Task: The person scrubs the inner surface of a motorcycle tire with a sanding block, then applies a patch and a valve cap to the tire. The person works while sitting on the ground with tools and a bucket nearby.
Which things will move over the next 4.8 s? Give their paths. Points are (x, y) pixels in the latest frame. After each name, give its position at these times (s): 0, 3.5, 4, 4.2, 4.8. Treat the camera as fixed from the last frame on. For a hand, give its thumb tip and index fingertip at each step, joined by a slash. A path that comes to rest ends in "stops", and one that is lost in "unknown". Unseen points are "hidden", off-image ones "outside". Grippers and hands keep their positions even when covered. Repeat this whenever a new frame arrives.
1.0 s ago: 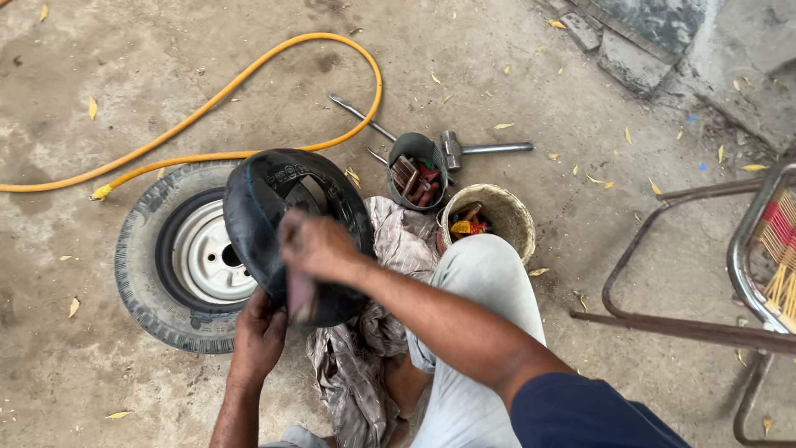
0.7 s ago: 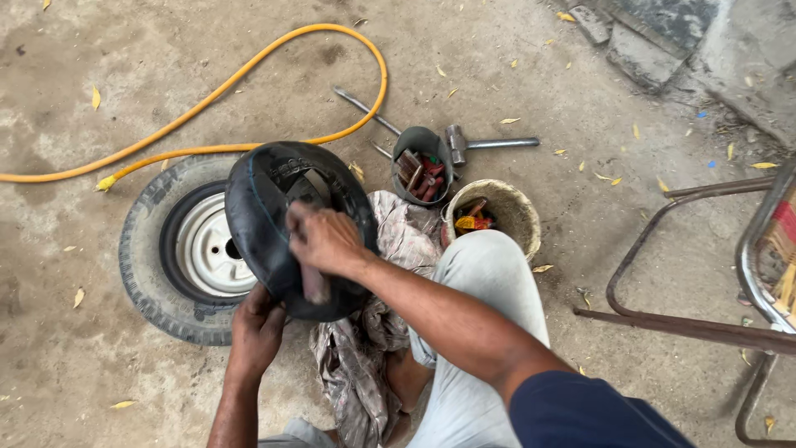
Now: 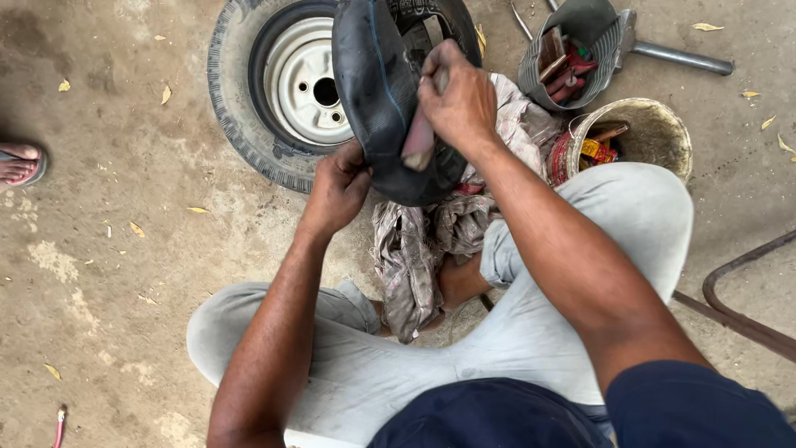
wooden sanding block: (420, 134) (475, 172) stops
yellow and red glue tube: (597, 151) (548, 37) (399, 163) (403, 158) (409, 149)
left hand: (365, 169)/(386, 140) (326, 162)/(302, 117) (398, 189)/(386, 175) (393, 172)/(381, 171) (394, 154)/(407, 174)
right hand: (417, 86)/(419, 74) (540, 60)/(537, 36) (407, 163)/(411, 152) (390, 130)/(409, 138) (415, 108)/(430, 115)

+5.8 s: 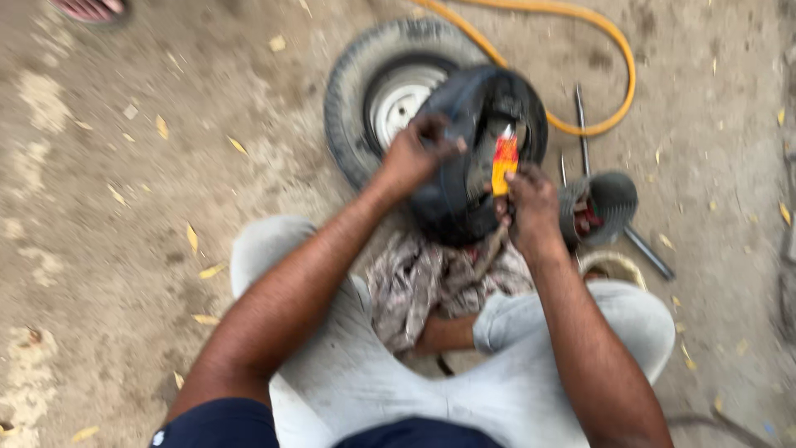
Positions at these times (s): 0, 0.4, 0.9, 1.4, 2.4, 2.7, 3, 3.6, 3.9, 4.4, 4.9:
yellow and red glue tube: (505, 163) (476, 142) (457, 128) (455, 123) (453, 116) (452, 117) (450, 115) (444, 120) (444, 116) (439, 118) (430, 120)
left hand: (465, 141)/(449, 122) (463, 165)/(465, 139) (448, 130)/(447, 121) (451, 127)/(448, 118) (450, 118)/(442, 118) (450, 129)/(447, 118) (446, 133)/(444, 119) (445, 122)/(436, 121) (439, 118)/(439, 116) (430, 124)/(430, 120) (424, 125)/(421, 117)
right hand: (510, 174)/(505, 169) (481, 139)/(488, 137) (446, 139)/(458, 127) (443, 132)/(456, 125) (448, 113)/(458, 114) (458, 108)/(462, 108) (456, 108)/(460, 110) (442, 116)/(448, 116) stops

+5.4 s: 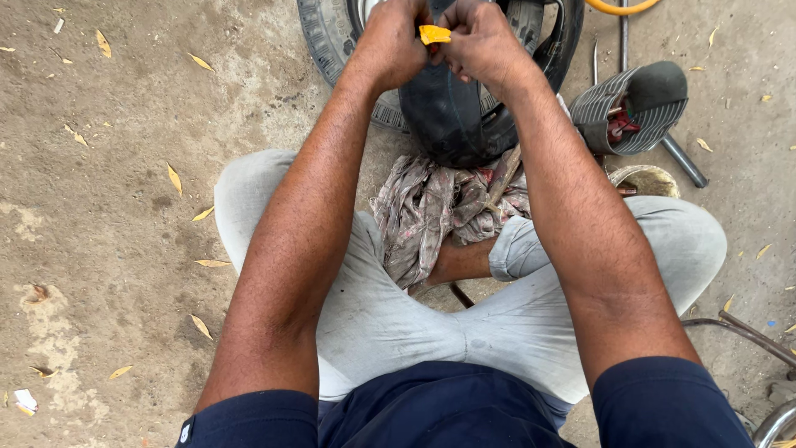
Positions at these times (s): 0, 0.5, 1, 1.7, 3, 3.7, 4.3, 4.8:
black rubber inner tube: (466, 90) (466, 90) (466, 90) (466, 90) (466, 90) (466, 90) (466, 90) (561, 28)
yellow and red glue tube: (434, 35) (423, 29) (421, 28) (500, 80) (499, 85) hidden hidden hidden
left hand: (435, 50)/(424, 32) (421, 46)/(413, 32) (420, 47)/(411, 25) (471, 23)/(450, 41) (509, 105)/(509, 86) (411, 50)/(422, 27) (420, 78)/(425, 50) (434, 92)/(466, 30)
right hand: (438, 42)/(438, 33) (426, 49)/(420, 37) (414, 46)/(409, 24) (504, 70)/(509, 64) (533, 91)/(533, 78) unknown

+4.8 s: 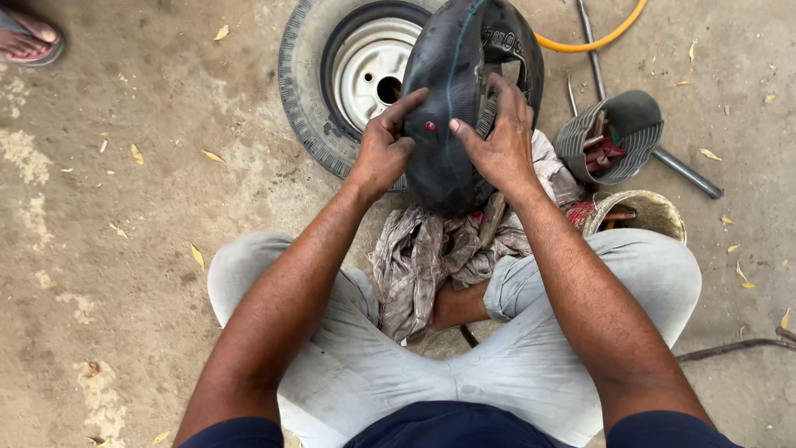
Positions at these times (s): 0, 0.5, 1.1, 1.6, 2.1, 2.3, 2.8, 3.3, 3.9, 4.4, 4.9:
left hand: (407, 147)/(424, 89) (421, 157)/(440, 91) (423, 157)/(440, 93) (423, 162)/(444, 97) (426, 157)/(440, 95) stops
right hand: (454, 128)/(495, 75) (441, 136)/(499, 63) (441, 134)/(509, 58) (442, 136)/(509, 58) (440, 140)/(508, 65) (440, 135)/(512, 64) (440, 137)/(507, 65) (440, 138)/(505, 67) (440, 139)/(503, 71) (436, 142)/(500, 73) (432, 134)/(497, 71)

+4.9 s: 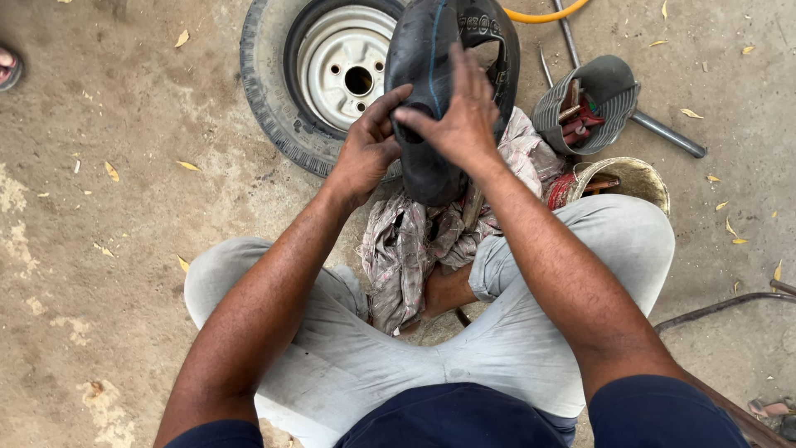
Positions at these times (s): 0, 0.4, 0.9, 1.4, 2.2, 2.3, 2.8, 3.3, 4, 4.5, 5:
black rubber inner tube: (445, 85) (444, 90) (446, 90) (446, 93) (445, 91) (445, 90) (443, 95) (429, 107) (442, 101) stops
left hand: (399, 153)/(404, 89) (395, 152)/(398, 87) (396, 155)/(399, 91) (393, 156)/(396, 90) (392, 156)/(395, 91) (393, 155)/(395, 90) (382, 155)/(387, 89) (348, 134)/(351, 97) (286, 166)/(279, 141) (317, 155)/(315, 139) (324, 156)/(324, 143)
right hand: (406, 128)/(465, 55) (410, 132)/(468, 54) (409, 131)/(468, 56) (415, 135)/(468, 58) (411, 122)/(476, 54) (405, 125)/(471, 59) (420, 132)/(474, 65) (494, 79)/(509, 52) (689, 229)/(701, 224) (589, 226)/(613, 221) (571, 196)/(572, 194)

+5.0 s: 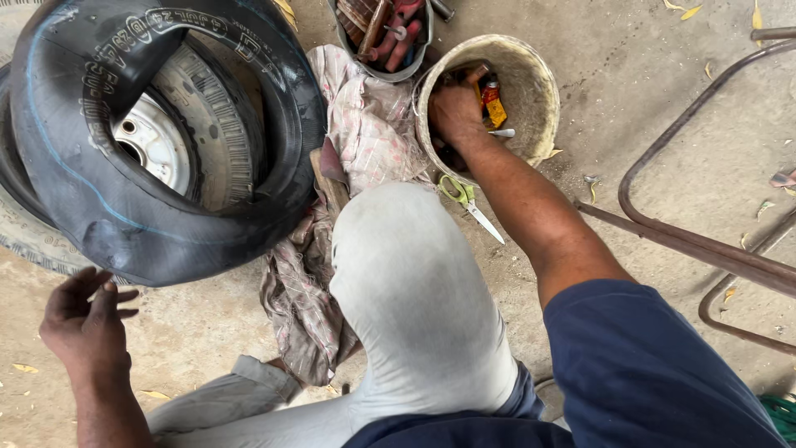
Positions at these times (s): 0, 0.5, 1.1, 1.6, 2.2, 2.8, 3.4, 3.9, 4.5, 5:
round blue tire patch: hidden hidden hidden (297, 215) (93, 385) (106, 364) (81, 367) (94, 376) (76, 371) (76, 379)
left hand: (107, 288)/(97, 274) (120, 288)/(112, 275) (99, 299)/(91, 283) (134, 356)/(131, 331) (84, 395)/(93, 377) (92, 367)/(111, 347) (61, 375)/(91, 351) (99, 382)/(110, 359) (86, 388)/(84, 374) (72, 374)/(100, 357)
right hand: (430, 98)/(432, 93) (431, 103)/(434, 103) (443, 113)/(449, 108) (341, 227)/(339, 213) (115, 373)/(88, 370) (118, 376)/(64, 363) (114, 373)/(84, 368) (109, 389)/(87, 388) (102, 375)/(97, 375) (96, 401)/(43, 388)

